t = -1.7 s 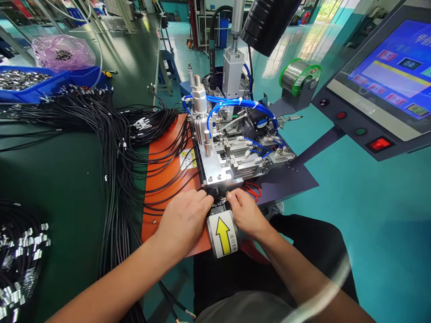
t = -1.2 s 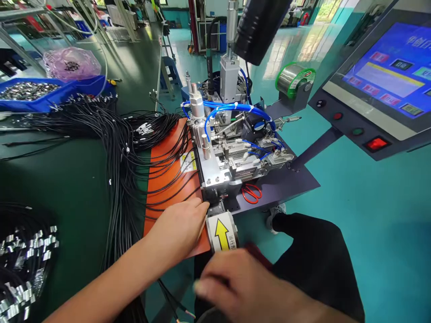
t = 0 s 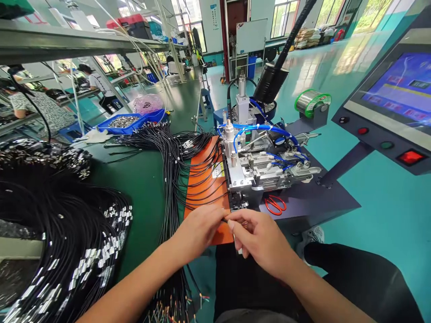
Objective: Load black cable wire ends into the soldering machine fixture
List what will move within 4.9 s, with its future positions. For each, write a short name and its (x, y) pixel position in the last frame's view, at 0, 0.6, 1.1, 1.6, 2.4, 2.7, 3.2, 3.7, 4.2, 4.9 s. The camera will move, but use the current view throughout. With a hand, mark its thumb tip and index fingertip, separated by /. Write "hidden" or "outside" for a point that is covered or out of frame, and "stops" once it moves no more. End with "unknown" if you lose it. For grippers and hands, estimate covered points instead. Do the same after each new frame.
black cable with stripped wire ends: (224, 219) (247, 211) (244, 209) stops
black cable with stripped wire ends: (224, 222) (243, 215) (242, 221) (240, 220) (238, 218) (237, 218) (237, 217) (239, 220) stops
left hand: (221, 223)/(231, 223) (238, 213)/(250, 202) (240, 210)/(234, 219) (241, 211)/(242, 210) (241, 210)/(237, 217) (240, 209)/(236, 216) (241, 210)/(236, 216) (242, 213)/(239, 219) stops
right hand: (231, 223)/(227, 227) (256, 225)/(254, 212) (256, 226)/(255, 211) (259, 218)/(259, 204) (255, 218)/(250, 199) (253, 221)/(248, 198) (252, 210)/(247, 207) (248, 212)/(242, 207) (249, 209)/(247, 210) (249, 204)/(250, 210)

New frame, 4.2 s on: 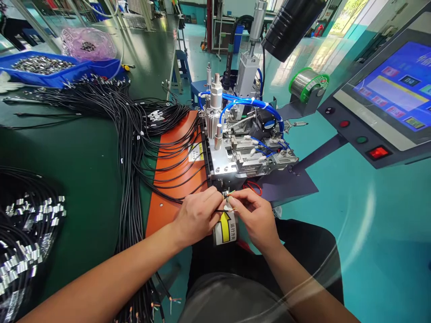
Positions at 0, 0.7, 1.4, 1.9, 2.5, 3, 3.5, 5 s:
left hand: (221, 204)/(219, 210) (220, 205)/(218, 211) (220, 205)/(219, 210) (221, 203)/(222, 205) (217, 204)/(227, 195) stops
right hand: (232, 200)/(229, 200) (233, 195)/(232, 200) (234, 190)/(235, 203) (234, 189)/(236, 200) (232, 186)/(231, 194) (232, 186)/(232, 193) (232, 187)/(231, 194) (230, 195)/(229, 203)

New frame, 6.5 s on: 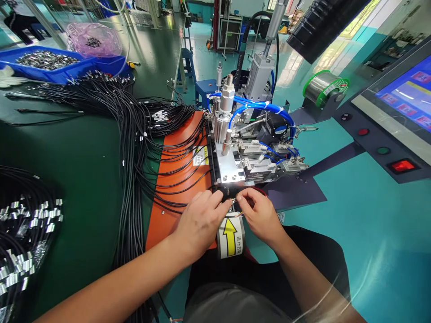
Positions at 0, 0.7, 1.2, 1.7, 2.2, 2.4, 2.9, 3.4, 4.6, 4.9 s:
black cable with stripped wire ends: (230, 200) (226, 203) (201, 189) stops
black cable with stripped wire ends: (228, 216) (226, 231) (227, 225) (236, 207) (233, 206) (231, 203) stops
left hand: (221, 210)/(229, 205) (213, 218)/(221, 209) (214, 224)/(229, 204) (232, 212)/(234, 212) (230, 209)/(234, 211) (228, 206)/(230, 208) (229, 207)/(228, 212) stops
right hand: (239, 197)/(238, 203) (248, 212)/(238, 201) (237, 230)/(229, 230) (248, 214)/(249, 199) (255, 213)/(253, 199) (250, 214)/(248, 202) (243, 206)/(239, 203) (242, 206)/(238, 205) (249, 213)/(241, 201) (250, 210)/(241, 201)

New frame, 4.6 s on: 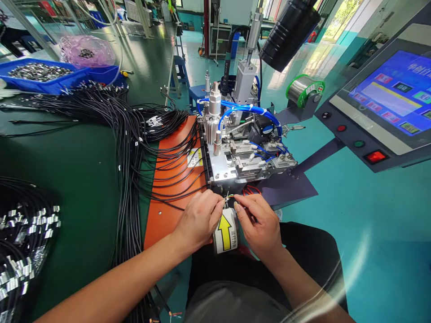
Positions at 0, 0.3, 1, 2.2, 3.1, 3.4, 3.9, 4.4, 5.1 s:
right hand: (241, 208)/(233, 198) (241, 205)/(233, 198) (237, 201)/(234, 198) (237, 201)/(234, 204) (237, 206)/(235, 210) (237, 201)/(233, 204) (241, 199)/(236, 201) (236, 203)/(232, 202) (234, 206)/(231, 202)

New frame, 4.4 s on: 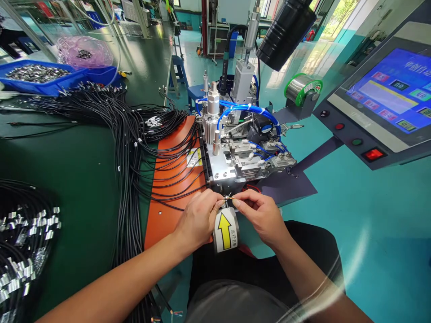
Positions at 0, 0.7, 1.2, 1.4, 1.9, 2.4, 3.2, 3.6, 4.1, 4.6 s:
right hand: (235, 202)/(231, 201) (234, 205)/(231, 202) (234, 205)/(231, 202) (235, 203)/(231, 203) (235, 200)/(232, 201) (241, 202)/(238, 196) (233, 205)/(229, 201) (237, 203)/(234, 197) (233, 207)/(225, 205) (239, 203)/(238, 199)

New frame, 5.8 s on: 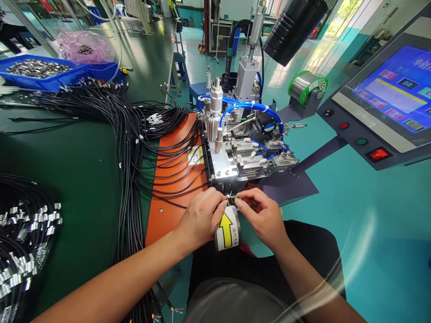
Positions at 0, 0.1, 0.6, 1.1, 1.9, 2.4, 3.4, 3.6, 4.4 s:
left hand: (225, 203)/(223, 209) (224, 203)/(223, 209) (224, 202)/(223, 208) (226, 203)/(224, 208) (225, 203)/(225, 207) (223, 203)/(228, 198) stops
right hand: (238, 202)/(237, 198) (238, 202)/(237, 196) (236, 201)/(234, 200) (237, 198)/(236, 203) (235, 199)/(233, 203) (234, 194)/(234, 200) stops

